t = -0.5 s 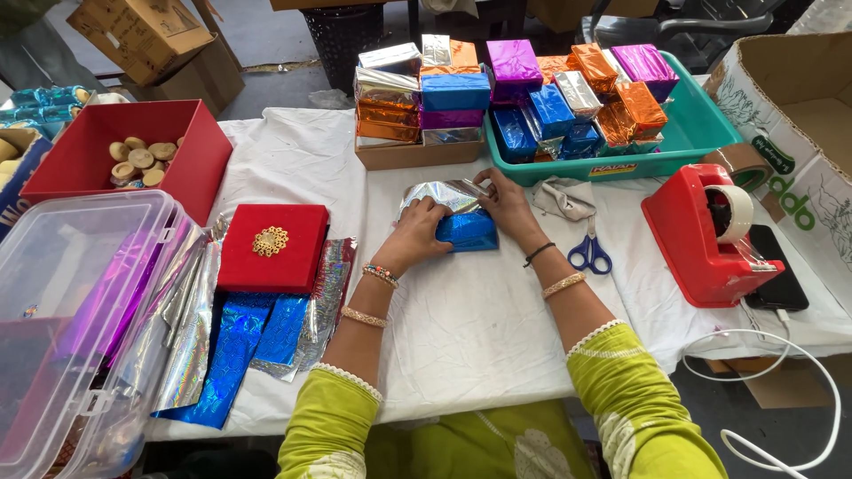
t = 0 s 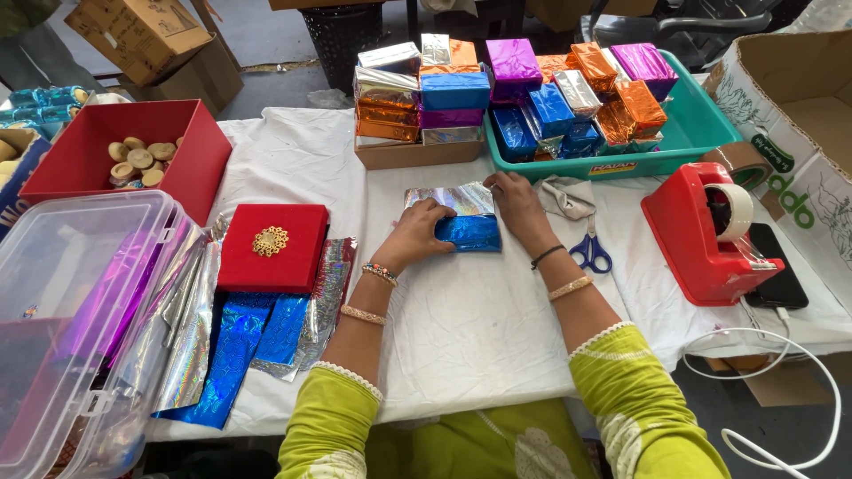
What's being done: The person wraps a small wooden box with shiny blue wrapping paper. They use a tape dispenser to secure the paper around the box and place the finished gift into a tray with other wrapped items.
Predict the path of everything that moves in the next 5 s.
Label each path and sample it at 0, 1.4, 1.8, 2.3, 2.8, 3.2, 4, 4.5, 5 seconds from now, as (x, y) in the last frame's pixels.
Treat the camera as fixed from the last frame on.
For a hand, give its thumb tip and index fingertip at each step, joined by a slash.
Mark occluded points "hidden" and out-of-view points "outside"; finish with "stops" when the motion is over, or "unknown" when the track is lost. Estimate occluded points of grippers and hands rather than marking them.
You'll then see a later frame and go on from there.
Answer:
piece of clear tape: hidden hidden hidden hidden hidden hidden (753, 245) (742, 259) (750, 266)
left hand: (452, 248)/(453, 215) (435, 258)/(432, 218) (434, 254)/(436, 207) (438, 252)/(440, 219) stops
right hand: (492, 190)/(487, 182) (462, 254)/(458, 220) (461, 253)/(456, 220) (466, 249)/(462, 217) (678, 230)/(674, 224) (755, 246)/(760, 252) (764, 250)/(771, 251) (759, 264)/(787, 264) (761, 272)/(782, 286)

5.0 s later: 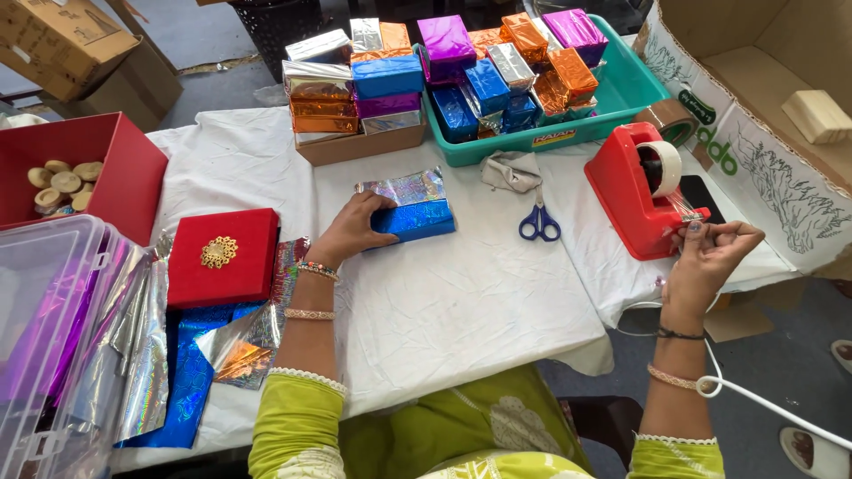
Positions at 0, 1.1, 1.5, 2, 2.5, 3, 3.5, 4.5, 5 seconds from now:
piece of clear tape: (688, 217) (404, 184) (405, 187) hidden hidden hidden hidden hidden hidden
left hand: (394, 240)/(394, 206) (397, 241)/(394, 206) (397, 241)/(394, 207) (398, 240)/(394, 206) (397, 239)/(392, 204) (397, 238)/(388, 208) (397, 240)/(388, 210) (386, 232)/(367, 166) (375, 219)/(371, 210)
right hand: (698, 221)/(717, 232) (406, 195)/(409, 180) (407, 200)/(407, 190) (412, 200)/(408, 204) (417, 176)/(410, 171) (409, 183)/(410, 173) (410, 188)/(412, 180) (409, 210)/(414, 202) (411, 219)/(416, 210)

